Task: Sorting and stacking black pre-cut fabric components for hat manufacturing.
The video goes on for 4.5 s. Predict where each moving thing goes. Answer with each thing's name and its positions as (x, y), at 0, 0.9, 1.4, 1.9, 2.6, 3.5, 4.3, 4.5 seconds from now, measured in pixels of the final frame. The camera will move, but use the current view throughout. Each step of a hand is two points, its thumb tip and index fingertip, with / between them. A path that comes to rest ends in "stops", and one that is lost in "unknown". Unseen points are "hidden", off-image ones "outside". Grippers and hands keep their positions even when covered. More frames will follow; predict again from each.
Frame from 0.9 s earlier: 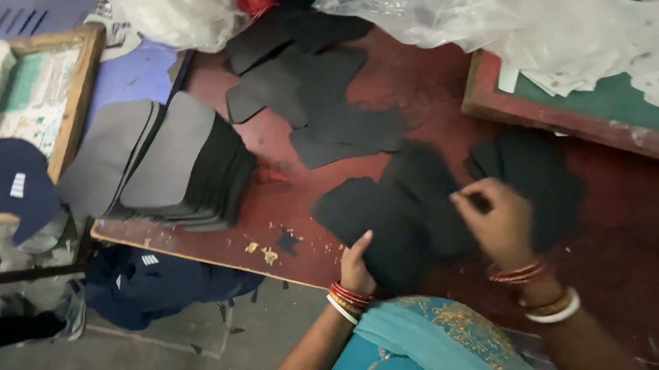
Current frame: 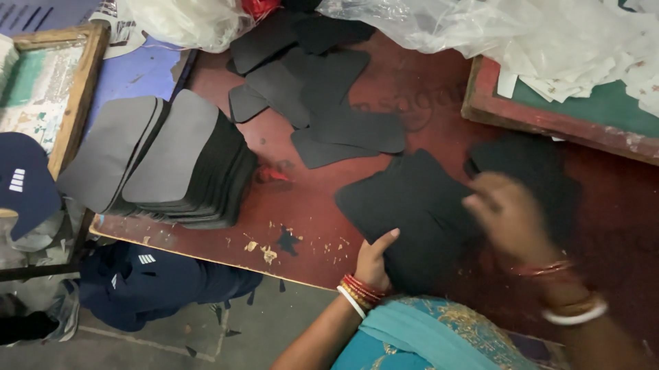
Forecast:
stack of black fabric pieces: (393, 226) (374, 230) (373, 231) (377, 230) (401, 233) (362, 225) (383, 228) (389, 227)
black fabric piece: hidden (569, 174) (547, 182) (547, 182) hidden hidden hidden hidden
black fabric piece: hidden hidden hidden hidden hidden hidden (528, 177) (544, 177)
black fabric piece: (438, 193) (445, 190) (434, 180) hidden hidden hidden hidden hidden
left hand: (393, 232)/(394, 216) (369, 228)/(381, 223) (359, 235)/(370, 231) (372, 245)/(378, 224) (386, 241)/(396, 226) (369, 237)/(375, 221) (383, 236)/(391, 218) (387, 239)/(396, 220)
right hand: (471, 204)/(481, 183) (582, 183)/(584, 163) (430, 200)/(438, 172) (468, 195)/(476, 167) (504, 196)/(518, 175) (450, 215)/(464, 207) (551, 175)/(563, 160) (559, 180)/(577, 164)

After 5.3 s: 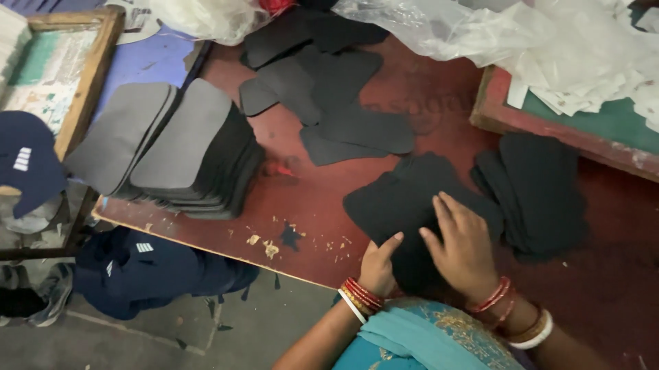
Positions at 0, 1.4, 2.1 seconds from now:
stack of black fabric pieces: (399, 221) (402, 216) (420, 217)
left hand: (396, 235)/(399, 217) (389, 227)/(399, 211) (396, 219)/(409, 215)
right hand: (429, 226)/(435, 196) (409, 241)/(424, 200) (477, 219)/(475, 199)

